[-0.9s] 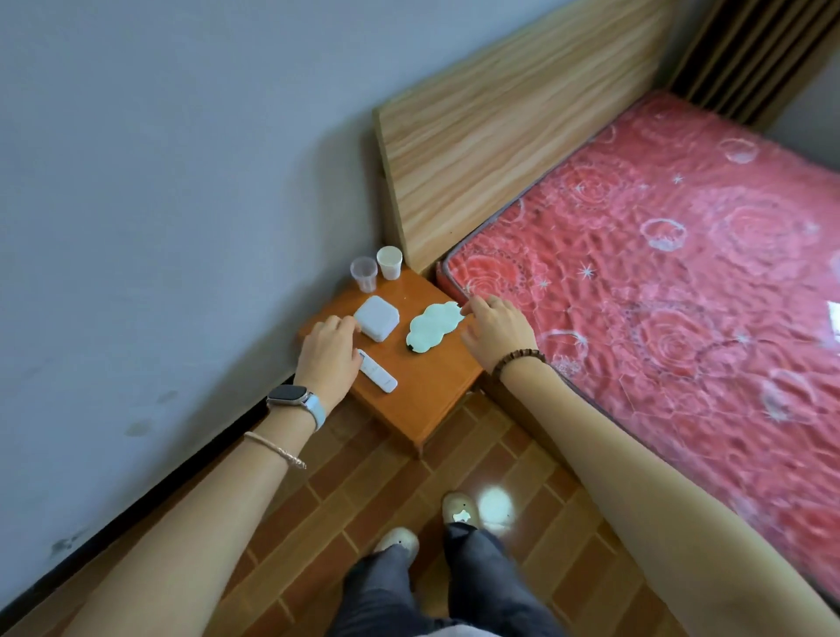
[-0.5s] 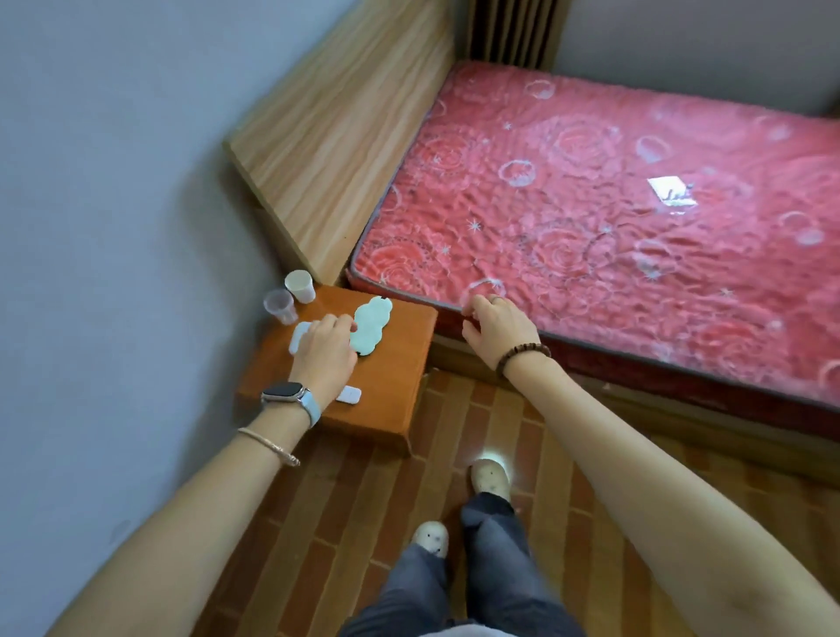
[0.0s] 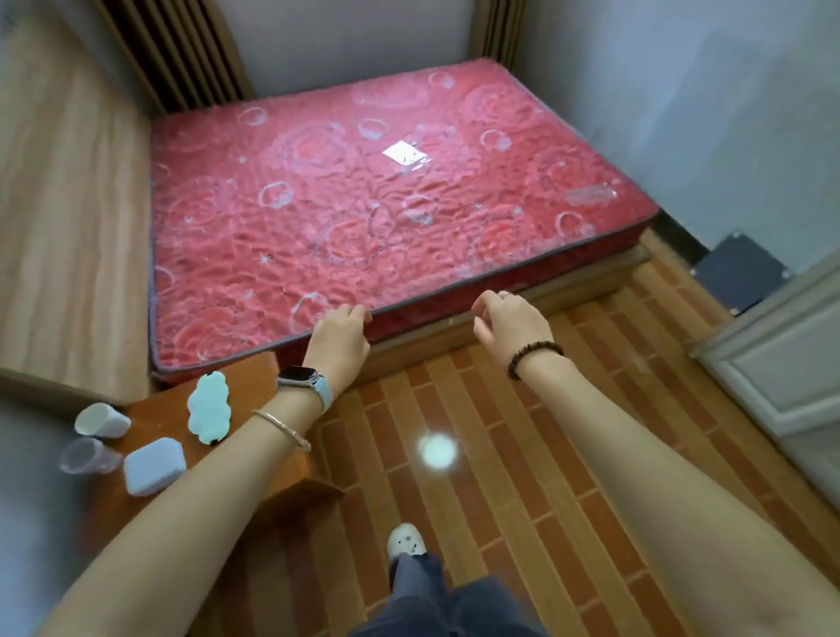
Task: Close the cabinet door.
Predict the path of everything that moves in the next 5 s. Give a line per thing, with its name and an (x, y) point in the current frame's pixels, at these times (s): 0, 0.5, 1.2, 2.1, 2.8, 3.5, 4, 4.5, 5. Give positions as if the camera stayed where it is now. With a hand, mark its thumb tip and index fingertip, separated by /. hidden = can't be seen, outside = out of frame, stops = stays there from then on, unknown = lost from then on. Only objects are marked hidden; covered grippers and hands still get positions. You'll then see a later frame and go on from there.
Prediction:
left hand: (353, 337)/(363, 321) (537, 391)/(553, 377) outside outside outside outside unknown
right hand: (479, 315)/(478, 308) (704, 438)/(703, 427) outside outside unknown

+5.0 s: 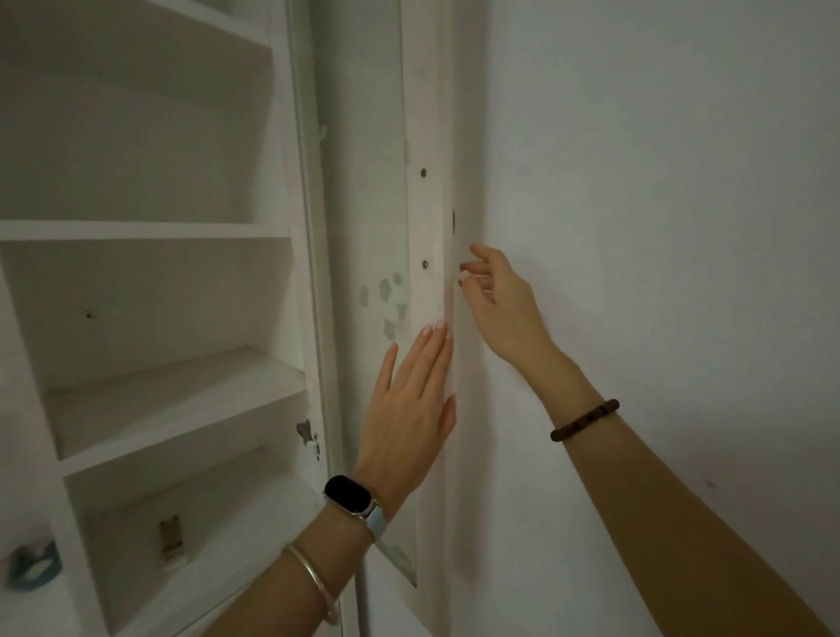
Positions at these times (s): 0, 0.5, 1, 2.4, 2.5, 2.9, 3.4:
white glass-panel cabinet door with stickers: (374, 256) (372, 250) (318, 260) (172, 239) stops
left hand: (448, 396)/(442, 336) (448, 391)/(437, 330) (350, 415)/(336, 353) (43, 398)/outside (46, 397)/(1, 336) (43, 390)/(1, 330) (40, 387)/outside
right hand: (469, 274)/(472, 245) (465, 237)/(434, 226) (360, 242)/(354, 230) (0, 239)/(22, 231) (1, 239)/(22, 231) outside/(20, 234) (0, 237)/(12, 234)

